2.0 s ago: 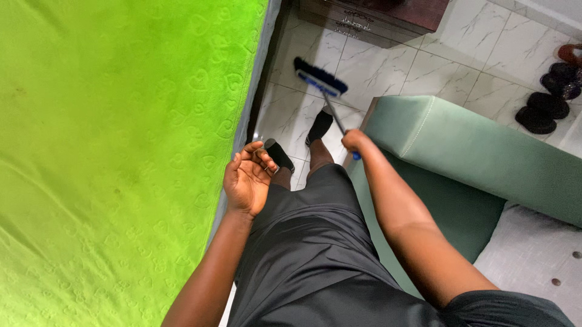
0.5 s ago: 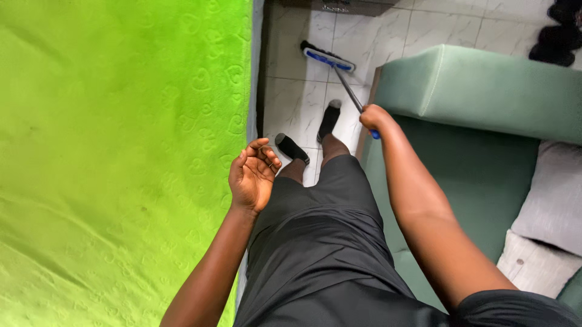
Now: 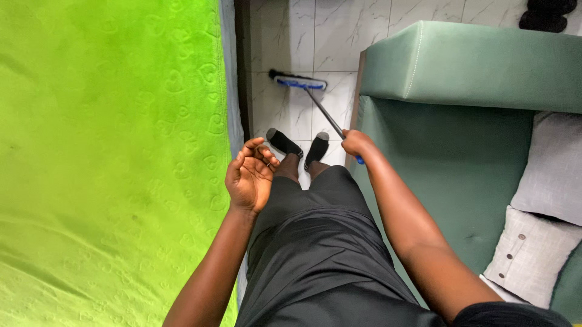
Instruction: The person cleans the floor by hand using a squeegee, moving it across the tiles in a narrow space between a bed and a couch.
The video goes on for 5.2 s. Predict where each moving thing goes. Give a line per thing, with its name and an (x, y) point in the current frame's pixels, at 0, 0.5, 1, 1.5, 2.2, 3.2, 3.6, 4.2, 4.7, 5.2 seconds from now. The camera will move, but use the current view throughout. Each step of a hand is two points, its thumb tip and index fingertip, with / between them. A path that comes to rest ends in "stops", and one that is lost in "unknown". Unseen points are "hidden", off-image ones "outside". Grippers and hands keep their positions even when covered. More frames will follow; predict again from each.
blue floor brush with metal handle: (312, 97) (350, 101) (349, 105) (338, 123) (329, 129) (327, 143) (328, 134) (324, 118) (301, 143) (297, 114)
left hand: (239, 152)/(260, 141) (276, 172)/(294, 158) (286, 176)/(301, 163) (294, 193)/(309, 178) (289, 215)/(303, 199) (261, 231)/(277, 216) (250, 238)/(268, 222) (233, 226)/(250, 210) (222, 222)/(240, 206) (207, 224)/(226, 210)
right hand: (349, 144)/(345, 131) (356, 151)/(355, 149) (373, 161)/(374, 146) (358, 165)/(355, 160) (350, 171)/(348, 167) (355, 193)/(355, 178) (340, 177)/(339, 172) (340, 163)/(340, 160) (327, 180)/(326, 176) (316, 153)/(315, 150)

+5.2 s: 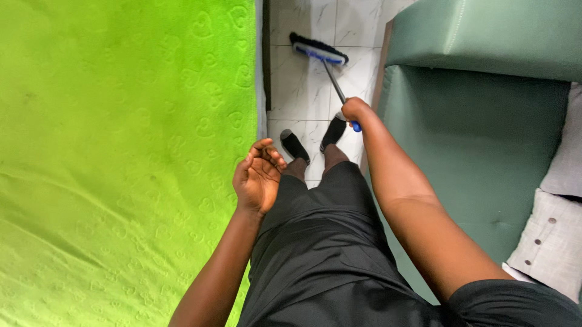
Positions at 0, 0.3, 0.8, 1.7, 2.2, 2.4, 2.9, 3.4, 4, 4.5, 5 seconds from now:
blue floor brush with metal handle: (328, 72) (316, 93) (325, 27) (318, 55) (310, 83) (311, 100) (324, 67) (314, 126) (351, 122) (352, 138) (365, 147)
left hand: (249, 155)/(268, 143) (247, 154)/(267, 143) (253, 132)/(273, 119) (248, 123)/(266, 105) (266, 137)/(280, 117) (277, 137)/(290, 118) (273, 164)/(288, 147) (264, 209)/(282, 193) (288, 227)/(304, 210) (322, 235)/(337, 217) (333, 244)/(347, 226)
right hand: (346, 115)/(345, 113) (347, 126)/(344, 125) (356, 70)/(353, 71) (371, 87)/(365, 79) (353, 113)/(347, 106) (362, 121)/(350, 110) (354, 110)/(358, 99) (353, 159)/(351, 146) (373, 159)/(375, 161) (393, 177)/(389, 163) (384, 183)/(382, 183)

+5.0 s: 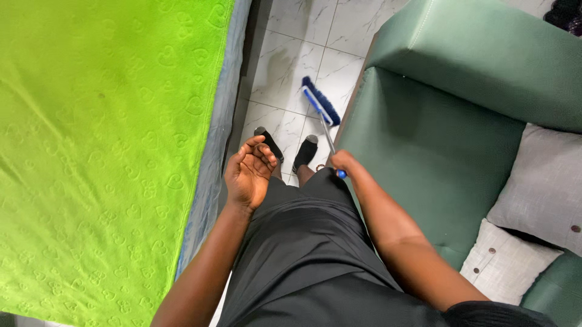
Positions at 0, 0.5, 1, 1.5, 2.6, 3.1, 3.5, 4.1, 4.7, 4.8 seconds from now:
blue floor brush with metal handle: (323, 121) (336, 105) (306, 137) (303, 123) (254, 128) (254, 118) (245, 155) (262, 141) (278, 156) (286, 153)
left hand: (241, 149)/(262, 138) (249, 158)/(270, 147) (245, 176)/(263, 162) (207, 178)/(228, 166) (131, 189)/(153, 177) (125, 189)/(147, 177) (128, 193)/(151, 182) (140, 202)/(163, 193) (175, 231)/(198, 221) (182, 236)/(205, 227)
right hand: (333, 160)/(332, 161) (350, 149)/(351, 144) (333, 173)/(331, 166) (321, 160)/(321, 160) (269, 166)/(277, 165) (278, 163)/(279, 151) (273, 191)/(272, 179) (281, 185)/(284, 178) (304, 201)/(305, 191) (307, 200)/(308, 190)

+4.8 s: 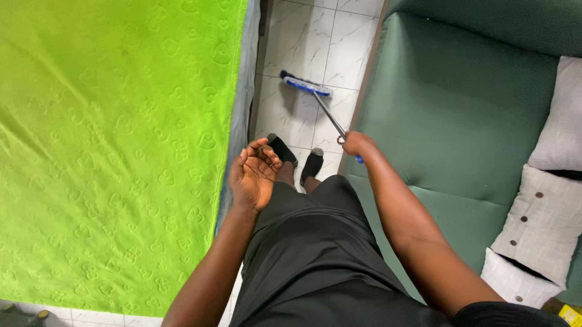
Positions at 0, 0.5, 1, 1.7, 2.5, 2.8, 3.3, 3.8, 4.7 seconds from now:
blue floor brush with metal handle: (319, 100) (320, 138) (343, 129) (347, 132) (335, 153) (319, 161) (325, 150) (302, 177) (284, 165)
left hand: (242, 150)/(264, 142) (259, 173)/(279, 163) (274, 185)/(294, 175) (275, 201)/(294, 192) (245, 217)/(265, 209) (242, 220)/(260, 211) (243, 220)/(261, 212) (242, 225)/(261, 216) (197, 223)/(222, 213)
right hand: (347, 147)/(345, 138) (353, 177)/(352, 173) (357, 170)/(356, 176) (357, 186)/(360, 170) (346, 201)/(345, 194) (330, 200)/(329, 201) (339, 202)/(340, 183) (325, 214)/(322, 204) (311, 207)/(310, 196)

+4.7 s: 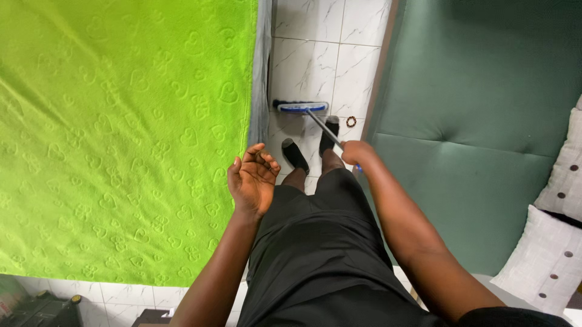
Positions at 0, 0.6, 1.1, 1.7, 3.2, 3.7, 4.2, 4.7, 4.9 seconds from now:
blue floor brush with metal handle: (313, 116) (300, 100) (307, 110) (310, 124) (319, 135) (313, 162) (355, 159) (356, 167) (359, 164)
left hand: (236, 158)/(261, 147) (216, 164)/(241, 148) (229, 164)/(252, 144) (250, 179)/(270, 158) (221, 235)/(245, 218) (246, 245)/(267, 228) (288, 252)/(307, 237) (295, 265)/(313, 250) (297, 268)/(314, 252)
right hand: (345, 158)/(343, 148) (331, 134)/(329, 128) (360, 135)/(348, 124) (351, 144)/(346, 140) (338, 169)/(338, 159) (353, 204)/(347, 187) (368, 202)/(367, 192) (379, 213)/(376, 196) (376, 206)/(374, 197)

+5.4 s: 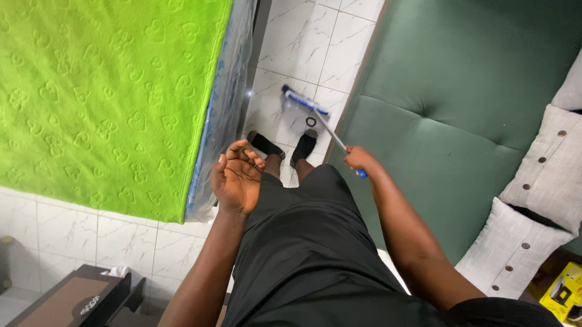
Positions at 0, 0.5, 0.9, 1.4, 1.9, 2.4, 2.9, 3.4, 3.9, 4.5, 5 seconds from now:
blue floor brush with metal handle: (318, 115) (299, 123) (297, 115) (268, 126) (269, 118) (264, 142) (268, 146) (285, 132) (274, 167) (292, 187) (298, 189)
left hand: (221, 156)/(243, 143) (188, 166)/(212, 153) (167, 168)/(194, 156) (151, 181)/(177, 167) (144, 182)/(170, 169) (138, 189)/(164, 175) (138, 191)/(165, 179) (141, 195)/(167, 184) (152, 202)/(178, 193) (180, 257)/(204, 245) (192, 300)/(215, 286)
right hand: (347, 161)/(347, 148) (318, 162)/(319, 160) (320, 161)/(321, 147) (290, 159)/(294, 159) (293, 158)/(292, 145) (298, 176)/(294, 165) (286, 184)/(288, 181) (304, 180)/(307, 167) (294, 207)/(297, 203) (298, 223)/(300, 224) (303, 239)/(306, 229)

